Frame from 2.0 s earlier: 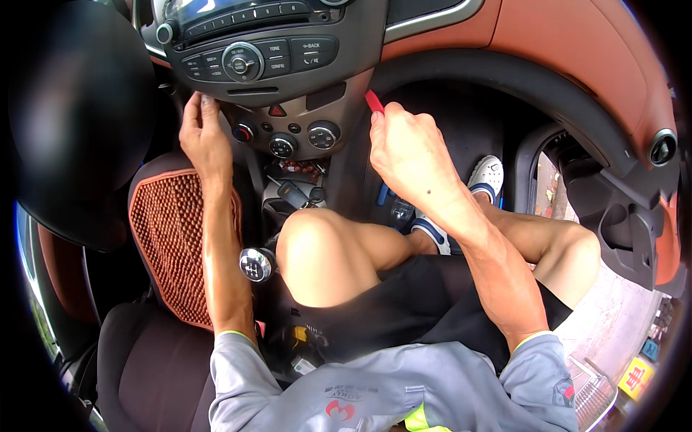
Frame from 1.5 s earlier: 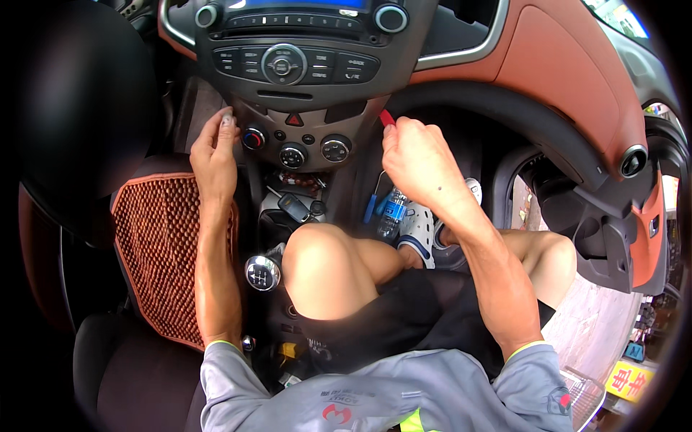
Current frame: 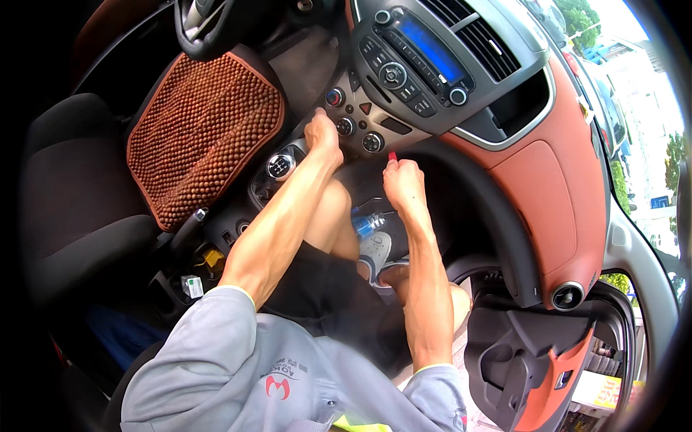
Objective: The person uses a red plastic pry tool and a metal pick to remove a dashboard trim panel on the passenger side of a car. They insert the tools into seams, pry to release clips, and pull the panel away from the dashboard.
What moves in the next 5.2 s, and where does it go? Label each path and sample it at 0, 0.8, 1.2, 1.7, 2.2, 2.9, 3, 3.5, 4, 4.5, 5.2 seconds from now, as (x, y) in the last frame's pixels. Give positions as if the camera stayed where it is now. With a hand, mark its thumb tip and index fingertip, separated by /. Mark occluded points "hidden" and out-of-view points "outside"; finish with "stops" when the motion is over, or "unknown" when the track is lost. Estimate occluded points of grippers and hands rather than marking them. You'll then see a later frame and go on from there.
red plastic pry tool: (393, 160) (401, 168) (401, 167) (401, 168) (402, 168) (395, 161) (393, 160) (391, 158) (391, 157) (387, 157) (381, 175)
left hand: (316, 106)/(328, 115) (317, 115)/(334, 119) (317, 117)/(334, 121) (321, 123)/(335, 121) (321, 121)/(335, 120) (313, 115)/(325, 116) (310, 114)/(322, 116) (303, 116)/(314, 116) (305, 116)/(317, 116) (301, 113)/(313, 115) (311, 117)/(318, 116)
right hand: (392, 159)/(391, 173) (399, 168)/(397, 184) (400, 166)/(395, 183) (398, 169)/(395, 185) (399, 167)/(397, 184) (394, 162)/(391, 177) (393, 161)/(390, 176) (388, 159)/(388, 176) (389, 158)/(389, 175) (387, 160)/(388, 174) (376, 177)/(371, 173)

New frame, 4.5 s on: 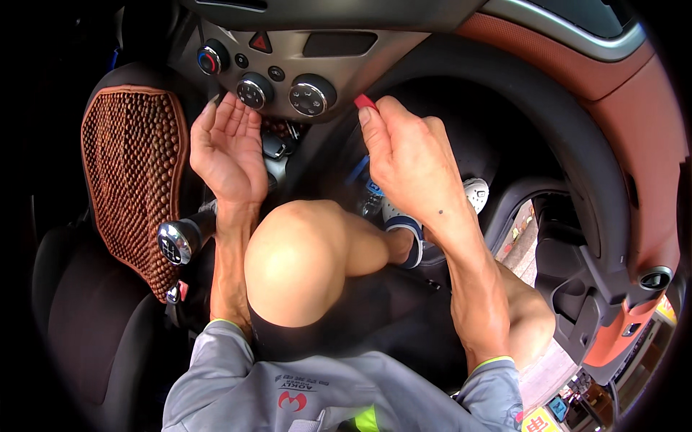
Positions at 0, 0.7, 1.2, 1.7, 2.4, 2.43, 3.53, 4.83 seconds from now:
red plastic pry tool: (367, 105) (365, 148) (359, 143) (377, 159) (396, 158) (395, 161) (393, 163) (442, 188)
left hand: (203, 107)/(229, 91) (221, 101)/(237, 87) (229, 99)/(240, 83) (235, 102)/(244, 82) (261, 212)/(246, 134) (262, 235)/(245, 150) (237, 325)/(237, 313) (233, 318)/(233, 315)
right hand: (367, 112)/(381, 133) (355, 158)/(347, 149) (351, 148)/(335, 150) (371, 163)/(349, 153) (380, 166)/(388, 164) (378, 165)/(386, 166) (371, 135)/(370, 158) (435, 204)/(414, 165)

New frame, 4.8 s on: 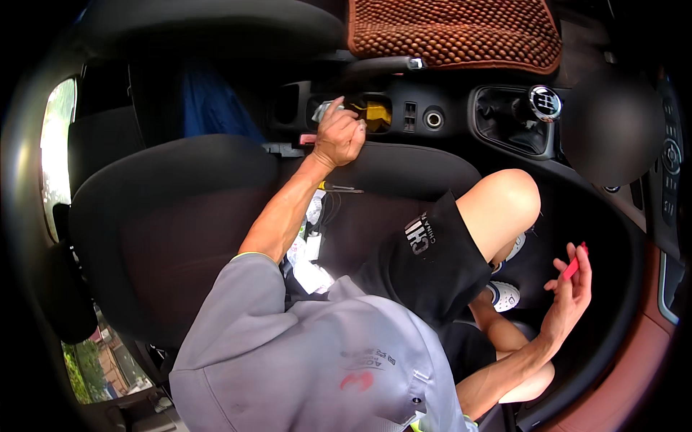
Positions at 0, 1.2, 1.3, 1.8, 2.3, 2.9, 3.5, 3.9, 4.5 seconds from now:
red plastic pry tool: (572, 267) (585, 240) (584, 237) (578, 219) (582, 214) (581, 170) (579, 164) (572, 187) (568, 222)
left hand: (359, 128)/(359, 127) (586, 106)/(585, 107) (587, 111)/(588, 112) (588, 111)/(589, 123) (592, 114)/(594, 134) (582, 92)/(585, 110) (582, 96)/(584, 112) (589, 106)/(590, 121) (604, 120)/(601, 130)
right hand: (565, 267)/(575, 244) (598, 222)/(582, 221) (594, 217)/(582, 218) (585, 201)/(570, 207) (593, 199)/(578, 194) (597, 184)/(582, 173) (585, 173)/(576, 170) (578, 171)/(570, 173) (570, 214)/(559, 217)

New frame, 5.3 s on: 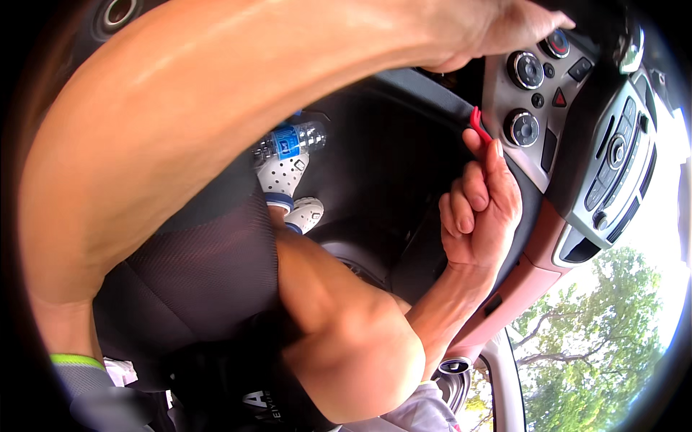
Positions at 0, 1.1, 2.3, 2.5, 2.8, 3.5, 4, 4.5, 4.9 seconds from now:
red plastic pry tool: (480, 130) (475, 102) (462, 86) (463, 80) (459, 78) (463, 88) (455, 73) (457, 106) (448, 174)
left hand: (552, 36)/(519, 38) (545, 33)/(512, 34) (471, 69)/(450, 76) (461, 69)/(441, 77) (454, 67)/(444, 69) (450, 54)/(440, 56) (455, 56)/(433, 72) (473, 91)/(452, 90) (474, 149)/(462, 131)
right hand: (503, 139)/(464, 121) (499, 116)/(467, 113) (476, 87)/(433, 91) (478, 91)/(433, 91) (476, 86)/(429, 89) (482, 101)/(445, 87) (470, 83)/(423, 74) (466, 115)/(427, 108) (471, 147)/(433, 151)

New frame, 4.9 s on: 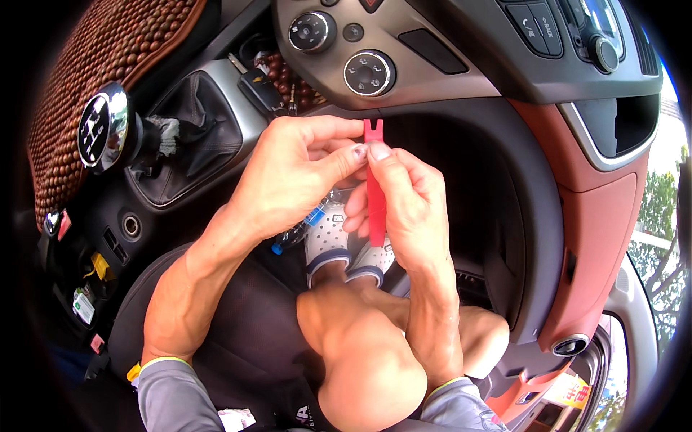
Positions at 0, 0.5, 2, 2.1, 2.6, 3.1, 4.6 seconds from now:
red plastic pry tool: (375, 181) (388, 143) (367, 121) (370, 120) (382, 137) (509, 160) (567, 171)
left hand: (369, 147)/(373, 132) (326, 105)/(334, 99) outside outside outside outside (234, 15)/(248, 22)
right hand: (375, 145)/(352, 172) (375, 140)/(362, 163) (355, 118)/(348, 165) (354, 121)/(344, 162) (384, 133)/(360, 162) (513, 139)/(486, 139) (567, 177)/(545, 176)

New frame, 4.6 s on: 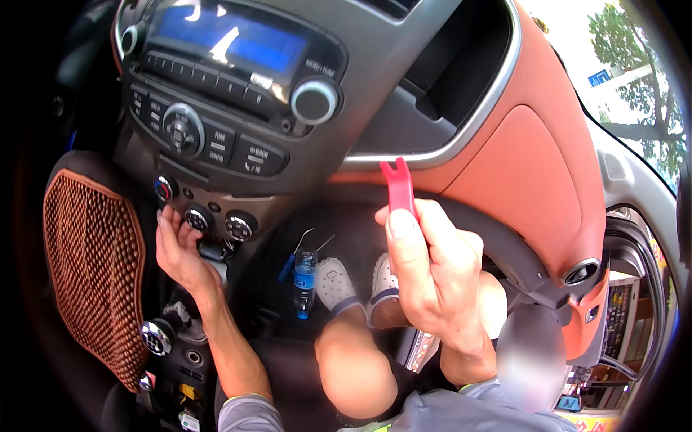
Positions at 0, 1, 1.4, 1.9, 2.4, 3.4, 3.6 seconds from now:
red plastic pry tool: (400, 197) (356, 142) (356, 150) (372, 150) (359, 148) (339, 194) (341, 167)
left hand: (159, 218)/(170, 205) (164, 211)/(175, 200) (170, 216)/(176, 202) (170, 214)/(177, 202) (168, 208)/(178, 199) (240, 361)/(233, 349) (235, 355)/(230, 345)
right hand: (389, 215)/(382, 215) (337, 205)/(346, 204) (319, 216)/(334, 211) (352, 174)/(374, 212) (347, 176)/(356, 201) (322, 224)/(354, 245) (325, 196)/(345, 227)

